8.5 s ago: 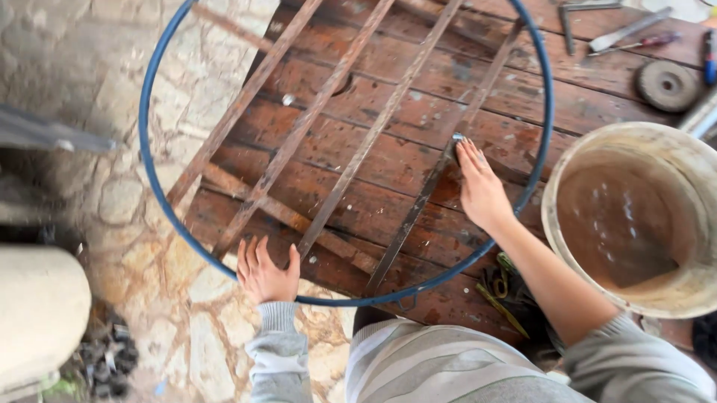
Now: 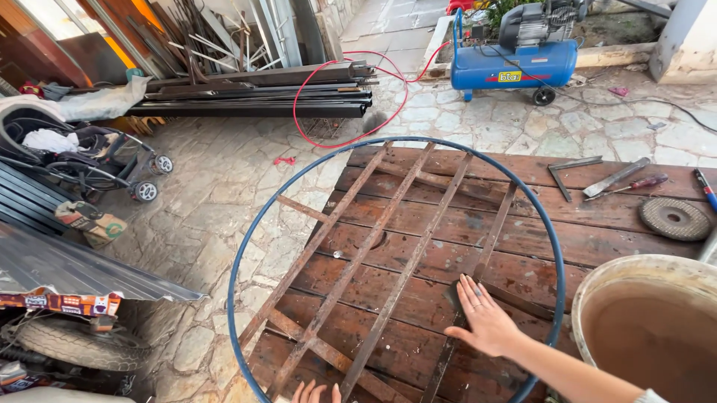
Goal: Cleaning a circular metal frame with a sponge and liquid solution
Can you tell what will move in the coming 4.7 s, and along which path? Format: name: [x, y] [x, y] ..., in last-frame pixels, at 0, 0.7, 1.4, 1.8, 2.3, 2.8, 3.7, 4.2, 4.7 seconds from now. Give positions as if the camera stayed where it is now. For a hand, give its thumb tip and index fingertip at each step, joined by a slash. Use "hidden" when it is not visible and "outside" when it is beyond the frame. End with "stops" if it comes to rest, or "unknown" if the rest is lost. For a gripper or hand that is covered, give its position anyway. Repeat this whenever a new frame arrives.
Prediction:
dark scrubbing sponge: [463, 297] [458, 329] [436, 345] [457, 287] [480, 268] [482, 284] [499, 290] [523, 293] [508, 295]
left hand: [333, 376]/[322, 383] [335, 391]/[327, 394] [332, 387]/[325, 393] [335, 386]/[327, 391] [336, 387]/[329, 393] [336, 389]/[328, 393] [331, 397]/[324, 399] unknown
right hand: [442, 330]/[457, 282] [429, 367]/[443, 305] [409, 388]/[416, 329] [430, 311]/[453, 272] [448, 284]/[486, 254] [456, 309]/[481, 269] [462, 291]/[507, 273] [473, 293]/[524, 281] [467, 291]/[519, 278]

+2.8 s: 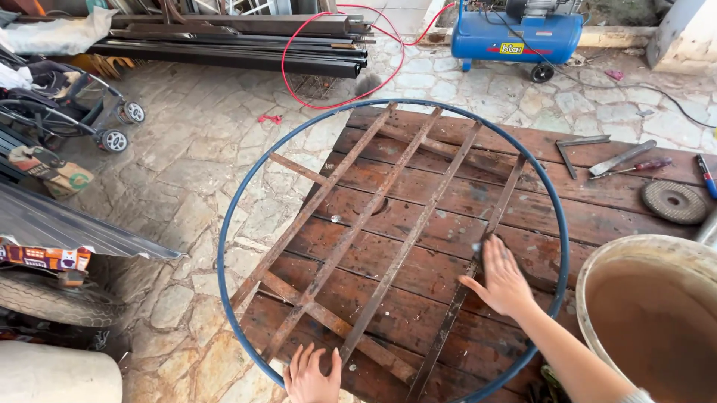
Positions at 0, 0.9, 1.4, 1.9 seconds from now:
dark scrubbing sponge: [488, 255] [505, 262] [529, 265] [513, 266]
right hand: [460, 278]/[487, 240] [468, 261]/[513, 246] [479, 263]/[530, 254] [472, 261]/[524, 251]

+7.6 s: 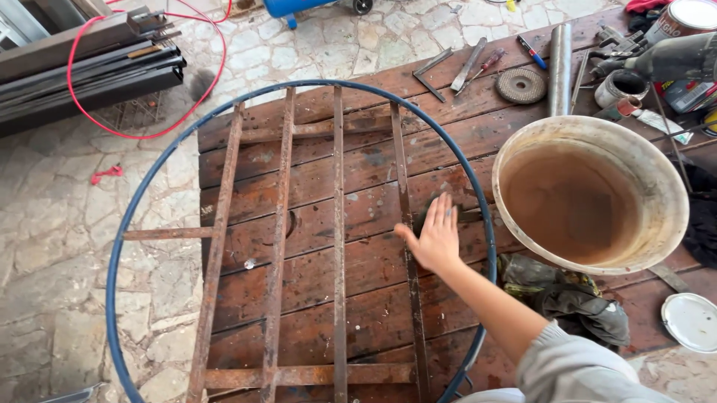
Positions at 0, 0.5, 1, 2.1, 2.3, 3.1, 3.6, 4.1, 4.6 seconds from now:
dark scrubbing sponge: [431, 221] [454, 222] [409, 241] [417, 226] [400, 244] [438, 221] [434, 214] [441, 227] [435, 220]
right hand: [394, 228]/[436, 198] [419, 235]/[460, 203] [384, 261]/[411, 216] [394, 250]/[420, 205] [378, 276]/[398, 224] [407, 239]/[442, 201] [399, 221]/[437, 190] [412, 246]/[444, 209] [402, 236]/[440, 200]

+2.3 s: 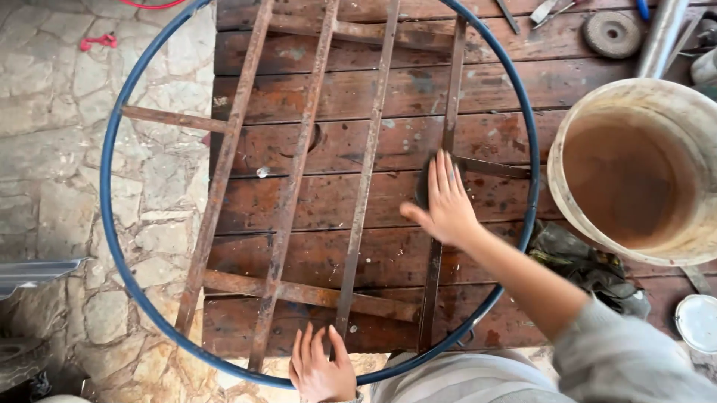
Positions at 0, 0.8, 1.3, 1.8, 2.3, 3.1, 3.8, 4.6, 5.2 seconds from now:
dark scrubbing sponge: [434, 181] [479, 165] [475, 157] [479, 173] [475, 164] [487, 176] [505, 182] [476, 175] [472, 166]
right hand: [403, 209]/[434, 159] [441, 178]/[487, 145] [436, 157]/[484, 132] [442, 186]/[486, 155] [435, 174]/[485, 144] [446, 187]/[494, 158] [491, 146]/[491, 140] [465, 140]/[480, 166] [470, 149]/[461, 133]

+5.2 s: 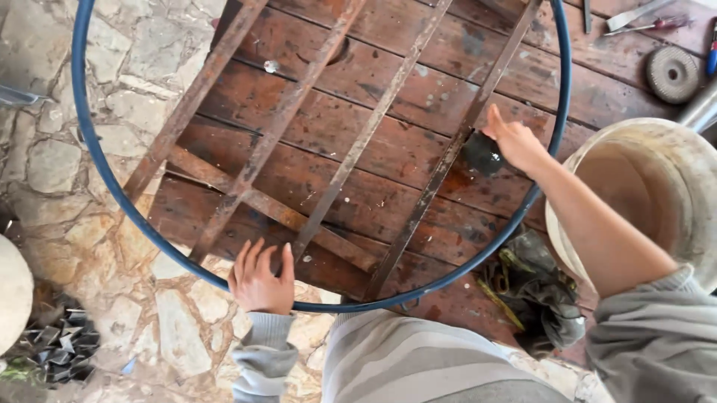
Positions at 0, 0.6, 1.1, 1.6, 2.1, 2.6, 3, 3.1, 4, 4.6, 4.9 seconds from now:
dark scrubbing sponge: [483, 153] [480, 164] [500, 175] [490, 176] [472, 167] [497, 175] [468, 161] [469, 164] [473, 162] [483, 161] [481, 159]
right hand: [490, 134]/[488, 116] [482, 123]/[478, 154] [509, 134]/[501, 160] [493, 137]/[522, 172] [464, 129]/[469, 153] [477, 144]/[493, 166] [473, 119]/[471, 153] [477, 119]/[482, 145] [468, 122]/[470, 154] [469, 117]/[481, 143] [473, 107]/[480, 134]

